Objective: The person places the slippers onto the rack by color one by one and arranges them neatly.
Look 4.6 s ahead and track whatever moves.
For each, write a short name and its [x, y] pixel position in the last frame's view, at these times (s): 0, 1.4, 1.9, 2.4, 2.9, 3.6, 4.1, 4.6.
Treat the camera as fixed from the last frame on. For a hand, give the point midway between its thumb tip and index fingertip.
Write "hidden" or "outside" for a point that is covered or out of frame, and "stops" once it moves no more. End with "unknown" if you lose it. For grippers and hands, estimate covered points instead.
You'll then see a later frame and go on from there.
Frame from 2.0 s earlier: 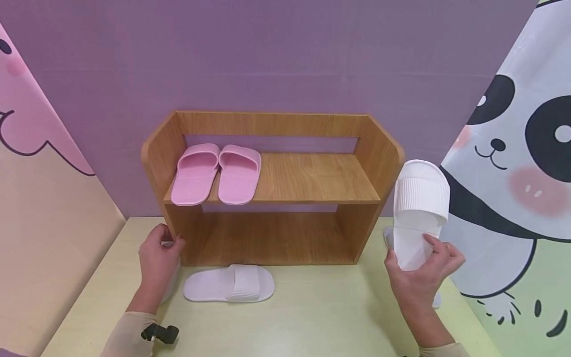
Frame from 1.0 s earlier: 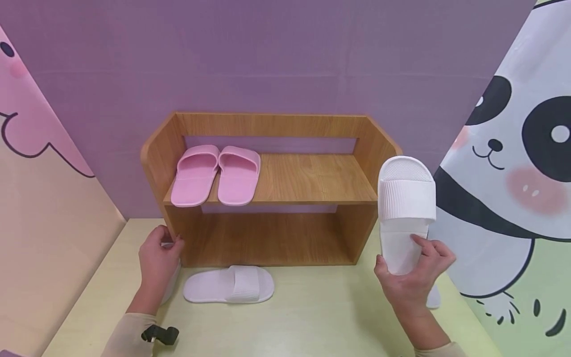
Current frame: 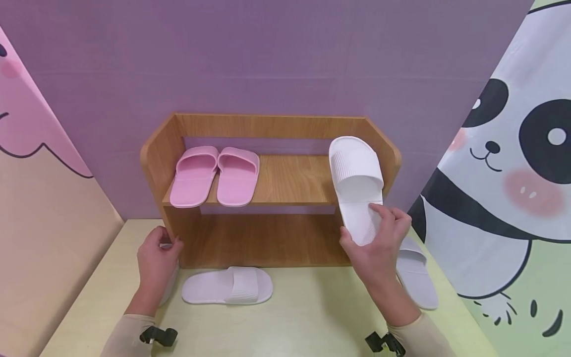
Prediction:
white slipper: [358, 189] [334, 175] stops
right hand: [366, 216] [343, 189] [341, 188] [341, 189] [342, 190] [375, 209] [384, 221] [378, 222]

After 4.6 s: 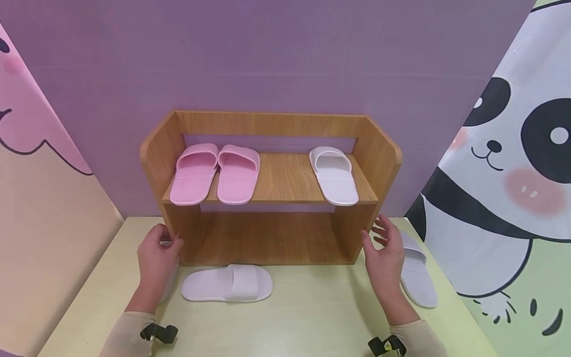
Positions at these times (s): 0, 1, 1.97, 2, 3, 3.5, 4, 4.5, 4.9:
white slipper: [227, 284] [227, 284] [227, 284] [227, 284] [229, 284] [234, 281] [247, 273] [258, 261] [262, 241]
left hand: [192, 234] [192, 233] [224, 274] [225, 274] [226, 282] [230, 281] [239, 275] [248, 264] [249, 249]

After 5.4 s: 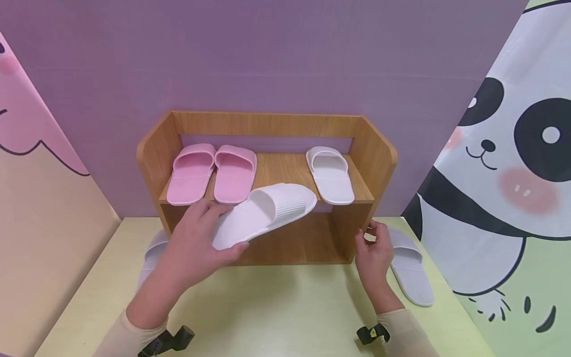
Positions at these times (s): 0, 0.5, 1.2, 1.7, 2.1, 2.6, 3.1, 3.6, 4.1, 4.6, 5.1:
white slipper: [264, 215] [265, 183] [276, 165] [278, 163] [281, 166] [282, 170] [286, 173] [290, 174] stops
left hand: [251, 225] [257, 198] [271, 179] [277, 174] [281, 177] [287, 188] [296, 196] [299, 199] [301, 197] [303, 197] [296, 202]

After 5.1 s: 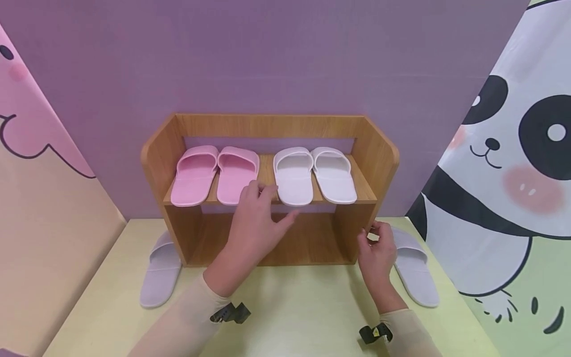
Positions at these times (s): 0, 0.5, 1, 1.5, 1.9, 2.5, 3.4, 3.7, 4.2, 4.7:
gray slipper: [161, 269] [161, 269] [161, 269] [161, 269] [161, 269] [167, 260] [164, 258] [164, 256] [159, 243] [149, 228]
left hand: [298, 203] [278, 221] [246, 236] [213, 251] [190, 259] [182, 266] [178, 269] [175, 269] [171, 258] [164, 248]

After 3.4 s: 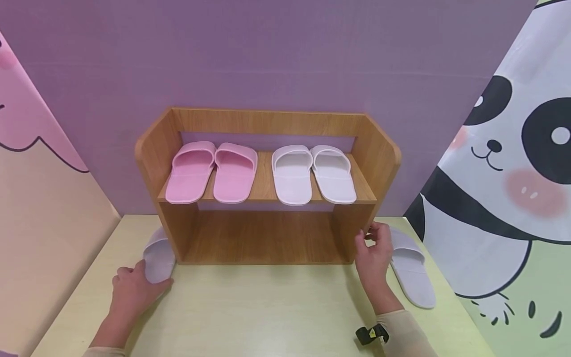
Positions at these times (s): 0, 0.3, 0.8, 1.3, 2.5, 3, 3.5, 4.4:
gray slipper: [158, 258] [158, 255] [152, 242] [142, 227] [117, 211] [121, 217] [159, 216] [211, 225]
left hand: [173, 267] [170, 267] [165, 256] [159, 245] [145, 237] [147, 243] [171, 240] [208, 244]

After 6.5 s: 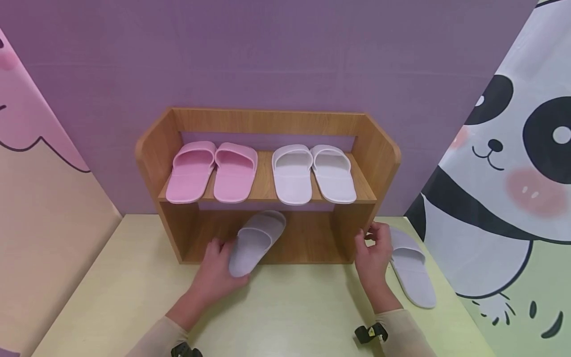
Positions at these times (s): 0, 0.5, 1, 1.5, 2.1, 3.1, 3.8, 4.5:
left hand: [255, 254] [258, 249] [264, 248] [266, 250] [267, 253] [231, 244] [182, 231] [189, 225]

